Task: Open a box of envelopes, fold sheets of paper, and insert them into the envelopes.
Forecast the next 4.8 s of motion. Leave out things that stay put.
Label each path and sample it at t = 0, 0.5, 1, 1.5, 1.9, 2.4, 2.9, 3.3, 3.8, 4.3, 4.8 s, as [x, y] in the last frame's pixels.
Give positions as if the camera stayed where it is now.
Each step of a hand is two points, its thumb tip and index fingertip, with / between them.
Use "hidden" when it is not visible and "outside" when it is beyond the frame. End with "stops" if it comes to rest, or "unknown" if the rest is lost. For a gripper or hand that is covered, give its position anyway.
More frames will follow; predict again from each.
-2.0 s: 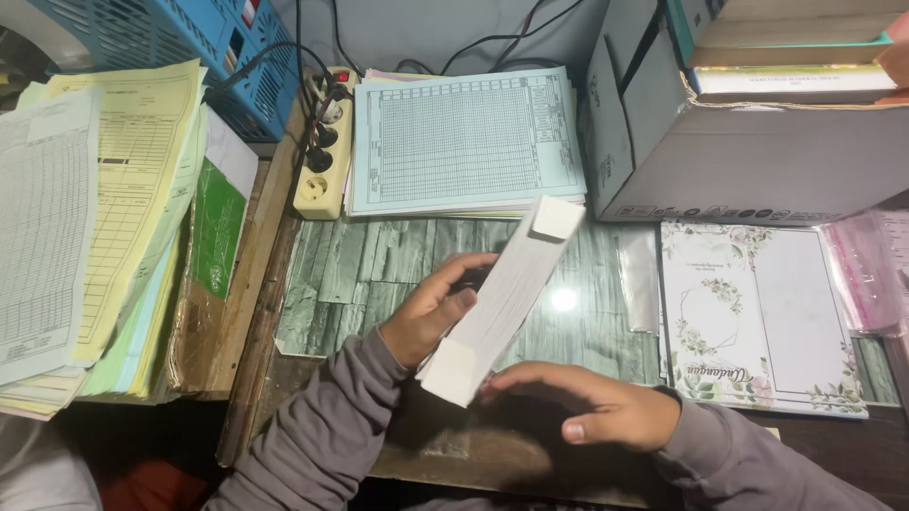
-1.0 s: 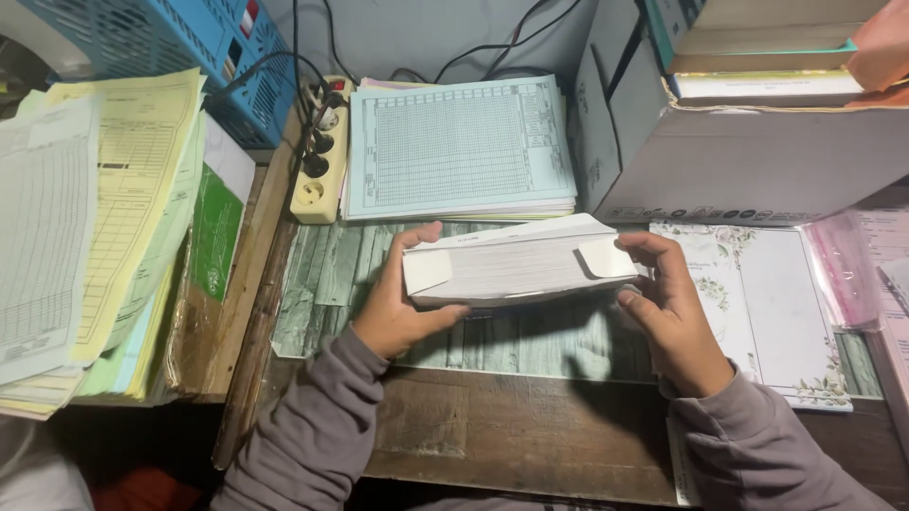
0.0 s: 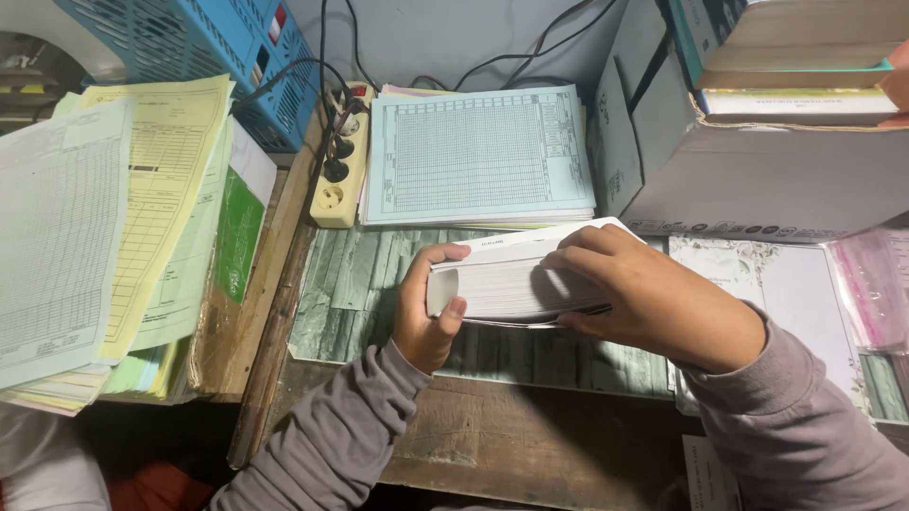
blue and white envelope box: [531, 278] [532, 279] [534, 277] [535, 282] [536, 281] [535, 284] [539, 283] [540, 286] [517, 255] [498, 269] [490, 279]
stack of white envelopes: [525, 285] [528, 285] [526, 282] [530, 284] [530, 283] [530, 286] [534, 293] [528, 298] [526, 244] [539, 226] [541, 251]
left hand: [466, 302]/[463, 259] [462, 304]/[468, 259] [454, 285]/[463, 251] [460, 290]/[464, 253] [463, 292]/[465, 253] [458, 283]/[465, 250] [474, 308]/[466, 248] [496, 364]/[448, 221] [464, 293]/[406, 189] [469, 278]/[474, 245] [474, 283]/[477, 252]
right hand: [567, 323]/[558, 273] [572, 329]/[559, 265] [567, 322]/[545, 267] [567, 331]/[540, 262] [567, 329]/[534, 253] [571, 314]/[544, 270] [567, 329]/[555, 272] [547, 320]/[558, 292] [555, 282]/[567, 251] [530, 265]/[530, 257] [517, 266]/[512, 259]

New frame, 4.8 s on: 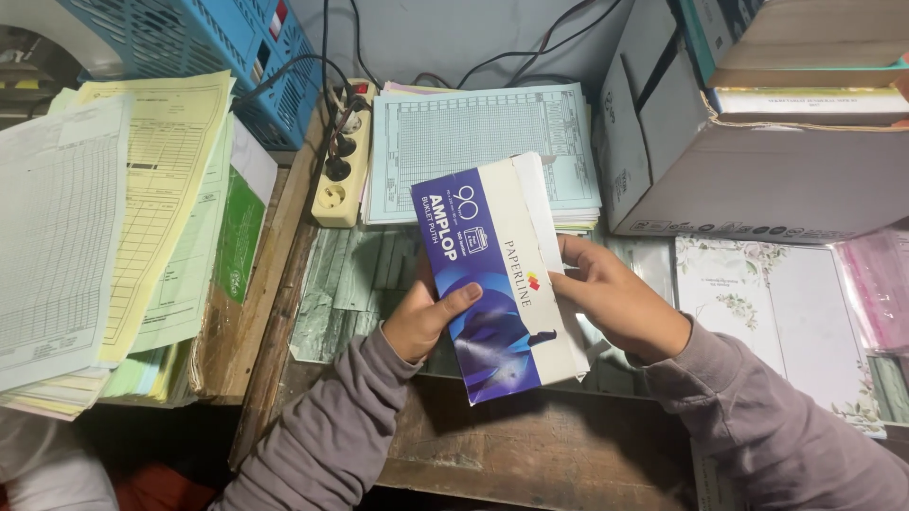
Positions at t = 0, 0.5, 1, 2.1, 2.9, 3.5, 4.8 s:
blue and white envelope box: [494, 281] [472, 279] [362, 230] [284, 314] [301, 303] stops
stack of white envelopes: [547, 253] [544, 269] [628, 247] [600, 308] [547, 315] [562, 304] [555, 316]
left hand: [478, 284]/[480, 253] [456, 286]/[453, 246] [337, 252]/[311, 201] [317, 404]/[245, 400] [517, 375]/[475, 262] [496, 320]/[479, 272] [506, 313]/[496, 281]
right hand: [523, 269]/[517, 261] [530, 266]/[523, 257] [652, 256]/[664, 261] [619, 327]/[643, 304] [575, 347]/[573, 304] [638, 324]/[668, 267] [613, 328]/[616, 306]

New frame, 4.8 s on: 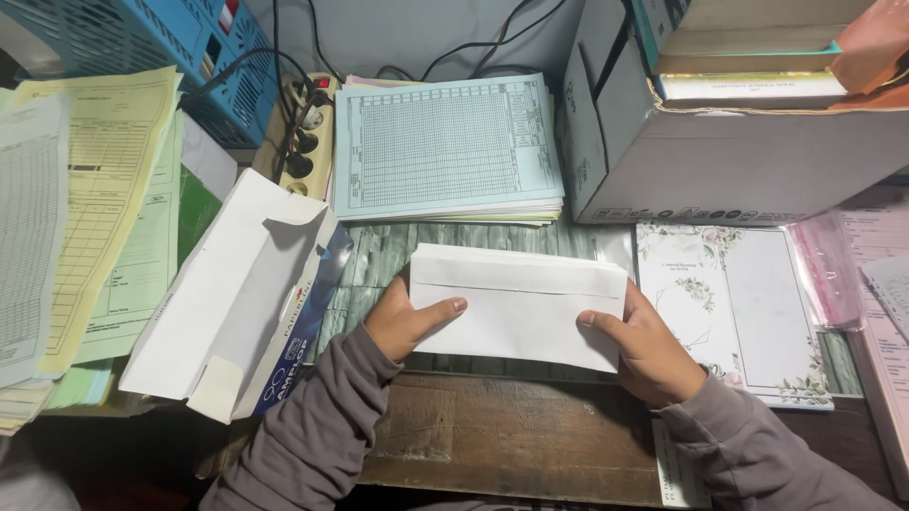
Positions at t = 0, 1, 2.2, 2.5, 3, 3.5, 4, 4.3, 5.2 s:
stack of white envelopes: [517, 307] [531, 305] [700, 271] [703, 258] stops
left hand: [467, 305]/[458, 274] [482, 313]/[442, 245] [474, 310]/[477, 267] [475, 306]/[479, 271] [465, 293]/[473, 274] [393, 265]/[392, 246] [383, 251]/[335, 208] [447, 272]/[433, 240] [432, 220]/[440, 197]
right hand: [571, 316]/[575, 295] [595, 315]/[595, 279] [778, 273]/[767, 243] [771, 253]/[774, 252] [768, 257]/[774, 240] [747, 270]/[761, 205] [571, 352]/[542, 315] [539, 379]/[499, 359] [549, 378]/[524, 356]

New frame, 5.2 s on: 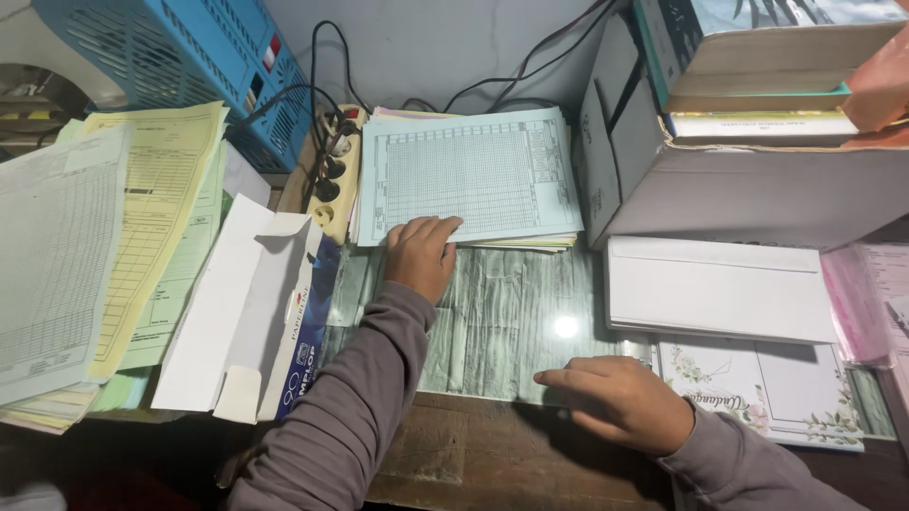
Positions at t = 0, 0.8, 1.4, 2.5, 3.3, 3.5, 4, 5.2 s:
light blue printed form sheet: [467, 176] [456, 199] [500, 368] [523, 321] [389, 299] [409, 300] [484, 342] [493, 349]
left hand: [452, 244]/[460, 222] [442, 256]/[451, 246] [436, 448]/[469, 448] [412, 261]/[461, 264] [455, 326]/[457, 305] [473, 327]/[466, 304] [501, 356]/[475, 327] [543, 428]/[551, 333]
right hand: [564, 404]/[539, 380] [594, 371]/[576, 332] [591, 407]/[598, 296] [663, 319]/[660, 293] [622, 346]/[597, 326] [605, 363]/[580, 335] [601, 354]/[582, 335] [584, 355]/[584, 312]

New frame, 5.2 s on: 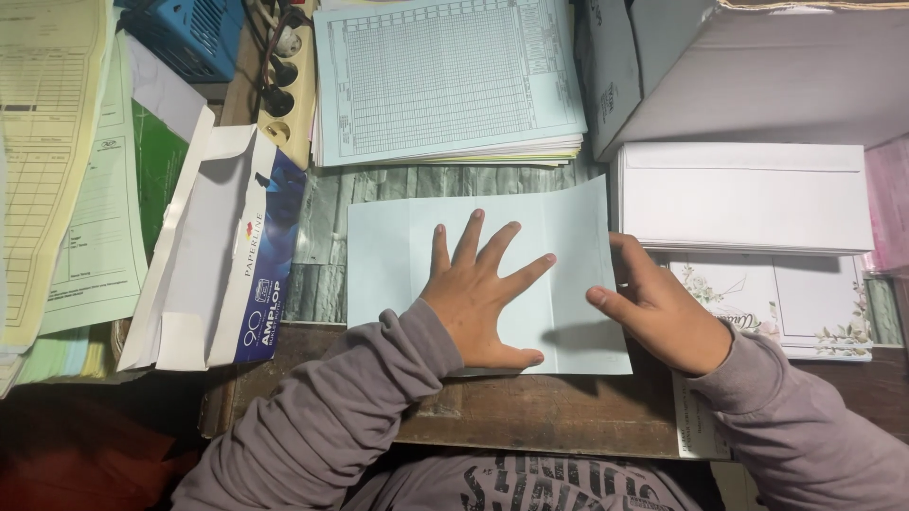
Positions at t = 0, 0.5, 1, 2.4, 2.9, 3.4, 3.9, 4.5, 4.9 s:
light blue printed form sheet: [486, 281] [463, 281] stops
left hand: [542, 362]/[550, 259] [489, 320]/[518, 253] [457, 234]/[479, 184] [528, 323]/[518, 212] [527, 341]/[516, 214] [524, 335]/[514, 210] [522, 336]/[517, 209] [526, 313]/[514, 215] [524, 312]/[511, 218]
right hand: [588, 283]/[587, 235] [594, 315]/[562, 261] [537, 346]/[518, 313] [558, 396]/[558, 328] [537, 274]/[542, 228] [544, 418]/[550, 345] [534, 324]/[531, 284] [572, 275]/[563, 253] [603, 261]/[587, 223]

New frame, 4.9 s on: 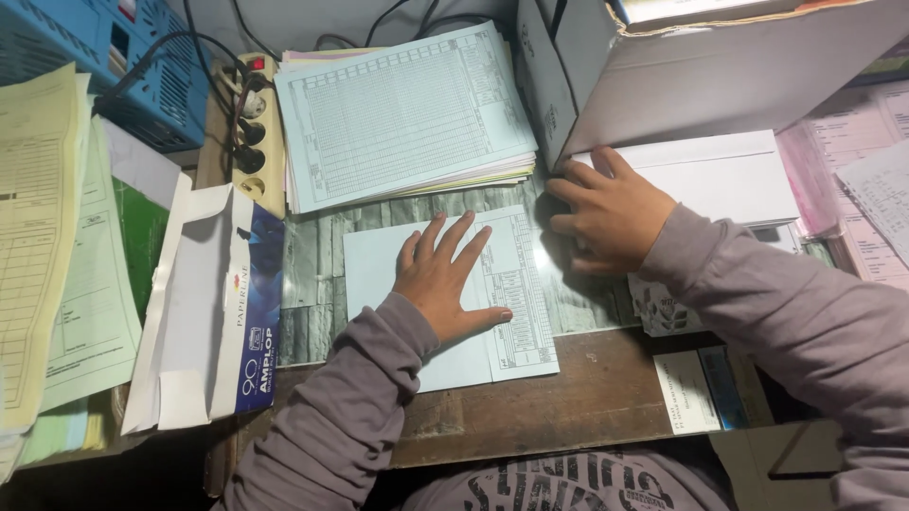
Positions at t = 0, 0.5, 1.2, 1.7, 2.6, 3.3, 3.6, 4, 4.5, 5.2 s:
stack of white envelopes: [689, 185] [689, 185] [693, 177] [689, 179] [712, 176] [711, 180] [709, 180] [705, 171] [716, 174] [716, 174]
left hand: [512, 319]/[486, 234] [510, 297]/[519, 237] [613, 195]/[561, 174] [598, 209]/[562, 184] [605, 204]/[576, 188] [609, 200]/[577, 185] [611, 210]/[589, 184] [634, 229]/[613, 187] [550, 196]/[518, 182] [496, 302]/[498, 247]
right hand: [576, 261]/[556, 229] [757, 141]/[759, 118] [787, 145]/[776, 159] [773, 144]/[769, 164] [791, 153]/[767, 140] [789, 158]/[819, 136] [788, 167]/[812, 127] [770, 163]/[772, 142] [698, 230]/[686, 233] [537, 386]/[541, 369]

